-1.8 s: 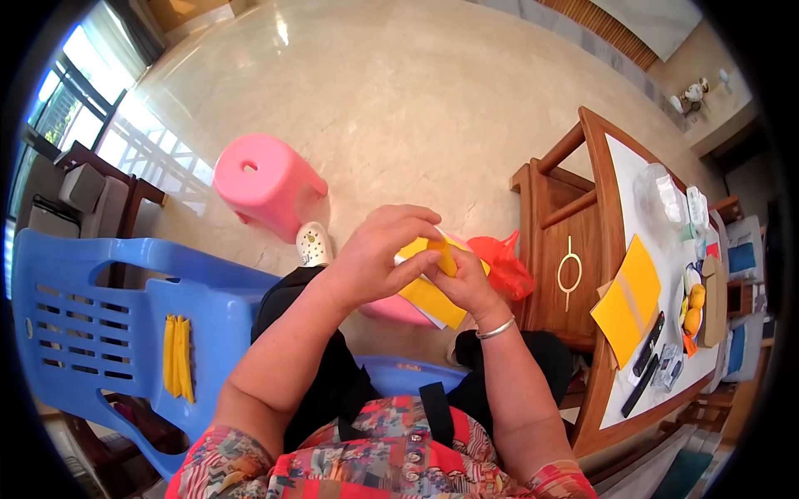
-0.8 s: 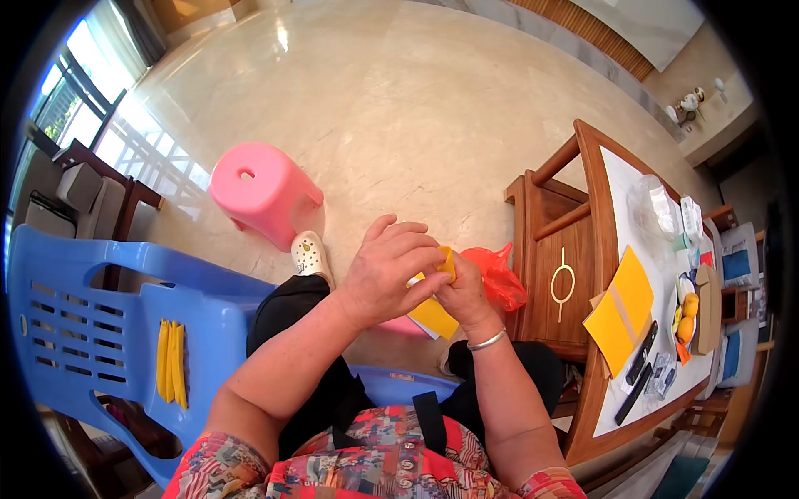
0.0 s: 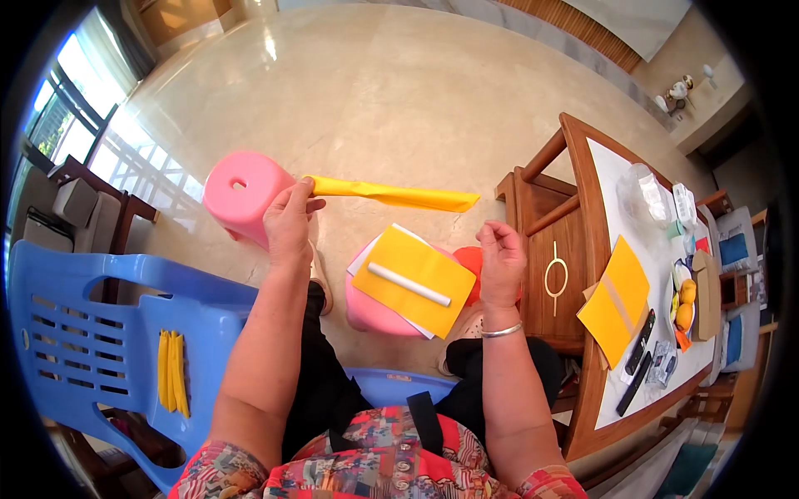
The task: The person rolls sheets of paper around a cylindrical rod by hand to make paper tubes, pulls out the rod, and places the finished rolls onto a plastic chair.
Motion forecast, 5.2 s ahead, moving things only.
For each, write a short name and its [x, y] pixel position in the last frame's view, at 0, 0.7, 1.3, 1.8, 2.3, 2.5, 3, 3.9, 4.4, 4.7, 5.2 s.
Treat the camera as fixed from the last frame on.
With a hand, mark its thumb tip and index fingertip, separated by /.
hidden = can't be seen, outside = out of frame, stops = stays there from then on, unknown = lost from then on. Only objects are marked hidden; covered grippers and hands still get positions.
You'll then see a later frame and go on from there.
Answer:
yellow paper tube: [392, 195] [406, 213] [417, 207] [422, 218] [426, 214] [429, 219] [420, 213] [319, 252] [187, 383] [180, 374] [188, 377]
left hand: [308, 181]/[315, 184] [326, 191]/[331, 193] [346, 203]/[348, 188] [357, 213]/[357, 204] [359, 205]/[359, 200] [355, 202]/[358, 207] [346, 197]/[353, 200] [350, 253]/[357, 230] [194, 375]/[191, 366] [192, 363]/[179, 351] [352, 272]/[352, 252]
right hand: [484, 231]/[486, 223] [473, 234]/[475, 229] [486, 231]/[483, 232] [491, 233]/[487, 235] [495, 230]/[492, 229] [497, 229]/[494, 228] [490, 231]/[487, 230] [425, 247]/[419, 234] [431, 252]/[428, 245] [438, 266]/[439, 260] [427, 299]/[426, 289]

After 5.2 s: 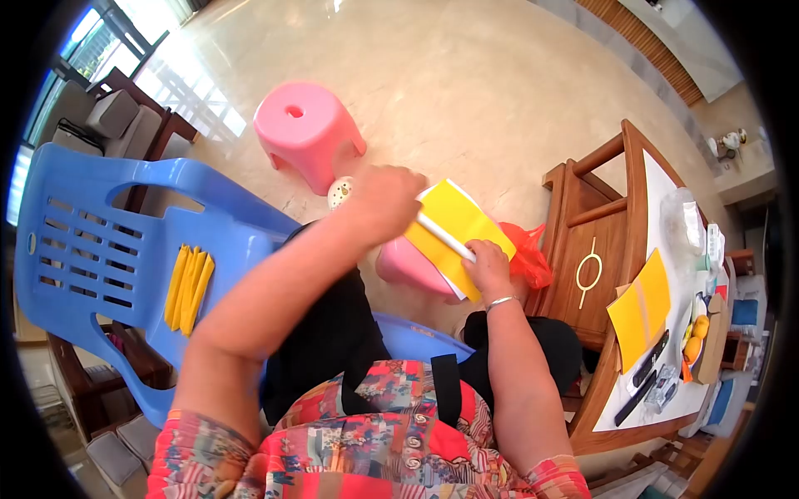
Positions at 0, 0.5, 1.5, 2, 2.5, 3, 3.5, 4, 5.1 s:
white cylindrical rod: [441, 235] [449, 227] [414, 192] [408, 212] [430, 196] [445, 207] [452, 221] [445, 235] hidden
left hand: [414, 207]/[417, 188] [437, 227]/[439, 222] [416, 208]/[407, 204] [408, 224]/[397, 225] [429, 209]/[420, 203] [441, 217]/[434, 213] [445, 228]/[445, 220] [441, 236]/[444, 231] [416, 205]/[418, 204]
right hand: [468, 259]/[469, 249] [476, 242]/[486, 227] [504, 252]/[510, 250] [509, 237]/[515, 236] [453, 264]/[458, 251] [456, 259]/[458, 255] [456, 261]/[459, 257] [461, 256]/[464, 257] [470, 243]/[473, 243]

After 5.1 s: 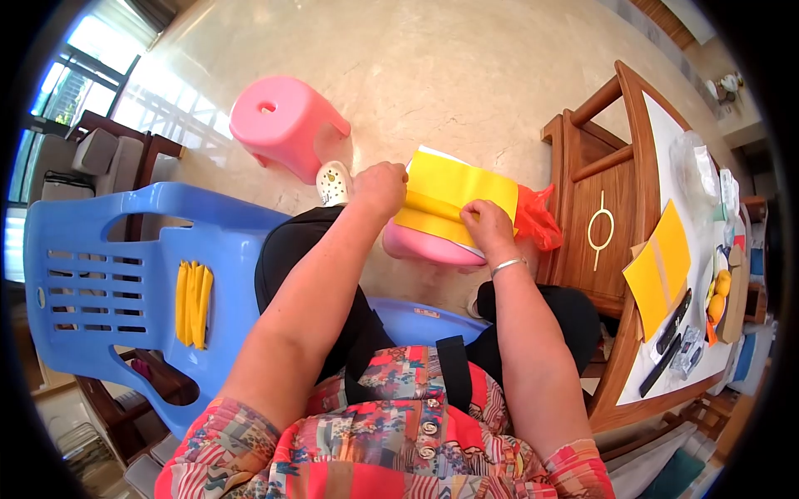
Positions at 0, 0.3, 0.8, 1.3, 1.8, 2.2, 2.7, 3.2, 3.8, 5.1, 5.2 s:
yellow paper sheet: [454, 203] [458, 202] [460, 204] [459, 203] [459, 201] [459, 204] [457, 203] [454, 209] [451, 211] [465, 215] [467, 216]
left hand: [399, 182]/[402, 180] [436, 209]/[438, 208] [430, 212]/[432, 210] [430, 212]/[432, 211] [432, 212]/[432, 211] [430, 213]/[432, 209] [432, 206]/[432, 204] [427, 213]/[429, 210] [423, 214]/[422, 205] [443, 213]/[434, 201] [447, 218]/[435, 207]
right hand: [465, 213]/[468, 212] [464, 211]/[467, 211] [488, 199]/[490, 197] [500, 230]/[505, 225] [461, 228]/[462, 217] [465, 229]/[466, 218] [465, 222]/[468, 211] [465, 229]/[467, 218] [465, 231]/[468, 220] [486, 215]/[492, 208] [481, 228]/[491, 216]

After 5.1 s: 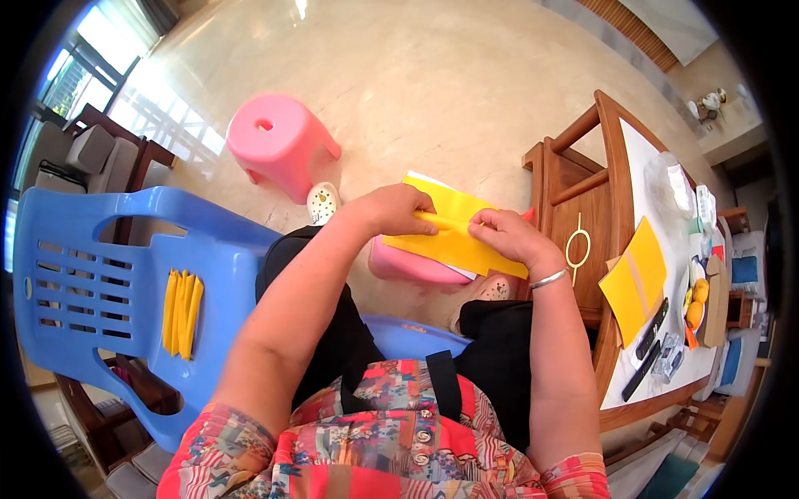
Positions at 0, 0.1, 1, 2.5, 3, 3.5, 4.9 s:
yellow paper sheet: [452, 233] [454, 234] [447, 220] [529, 215] [521, 214] [473, 209] [445, 174]
left hand: [433, 231]/[424, 220] [436, 235]/[425, 226] [433, 167]/[426, 194] [393, 196]/[395, 215] [395, 202]/[374, 207] [434, 160]/[425, 141] [401, 139]/[400, 146]
right hand: [472, 233]/[476, 228] [467, 244]/[476, 235] [438, 234]/[446, 226] [537, 181]/[536, 191] [524, 181]/[525, 192] [454, 208]/[462, 208] [531, 182]/[498, 178]

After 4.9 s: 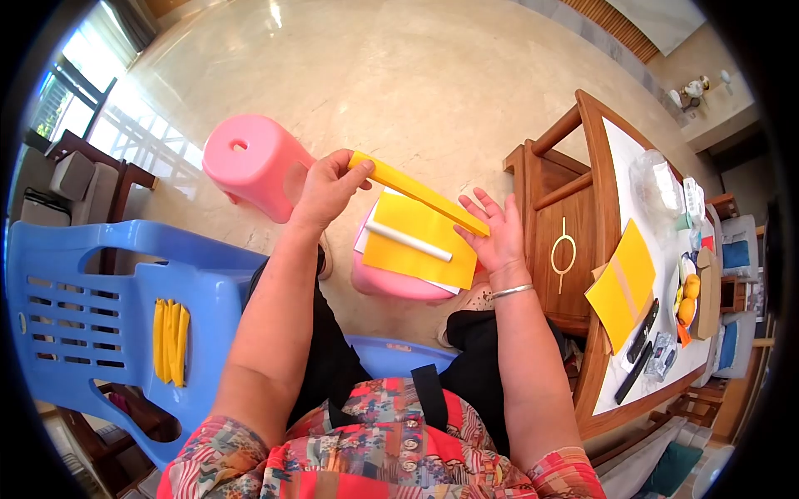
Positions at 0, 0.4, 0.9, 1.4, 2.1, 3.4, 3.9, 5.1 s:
yellow paper sheet: [419, 193] [430, 262] [430, 259] [467, 218] [448, 229] [475, 225] [465, 229] [402, 151]
left hand: [371, 162]/[370, 168] [407, 220]/[403, 220] [412, 222]/[407, 216] [444, 221]/[458, 197] [436, 218]/[432, 213] [428, 219]/[426, 214] [442, 227]/[463, 209] [323, 137]/[329, 147]
right hand: [511, 194]/[475, 192] [428, 252]/[420, 236] [400, 260]/[403, 260] [434, 223]/[431, 216] [423, 231]/[426, 222] [445, 226]/[462, 219] [434, 232]/[437, 216] [502, 195]/[503, 186]

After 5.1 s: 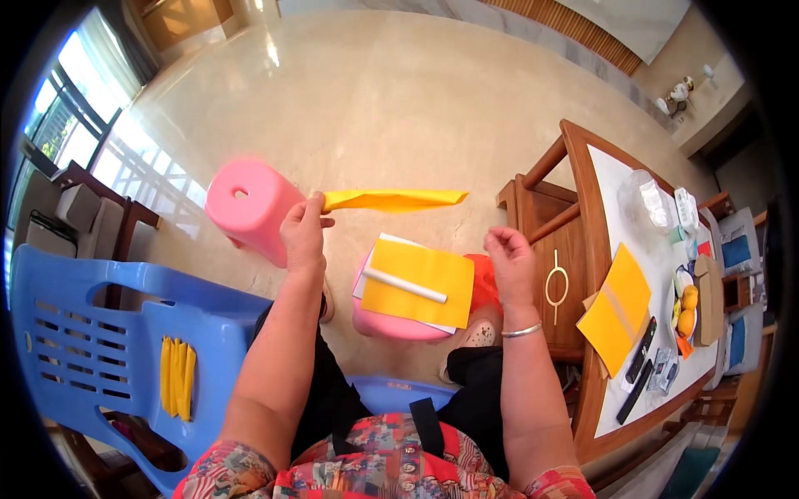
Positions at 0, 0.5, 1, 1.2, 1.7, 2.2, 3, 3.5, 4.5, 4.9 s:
yellow paper sheet: [393, 200] [416, 223] [422, 213] [431, 215] [441, 215] [432, 223] [187, 380] [197, 388] stops
white cylindrical rod: [406, 286] [406, 286] [406, 286] [406, 286] [406, 286] [406, 286] [406, 286] [406, 286] [397, 277] [387, 235]
left hand: [317, 193]/[323, 202] [347, 206]/[351, 218] [356, 207]/[357, 203] [366, 219]/[361, 206] [370, 217]/[367, 210] [355, 217]/[360, 224] [178, 418]/[183, 418] [173, 413]/[174, 417] [397, 278]/[398, 273] [390, 247]/[383, 235]
right hand: [487, 238]/[489, 229] [472, 242]/[479, 235] [481, 237]/[484, 233] [492, 233]/[491, 229] [500, 231]/[501, 224] [495, 242]/[498, 234] [466, 247]/[464, 241] [457, 258]/[456, 252] [440, 318]/[439, 311] [431, 319]/[431, 309]

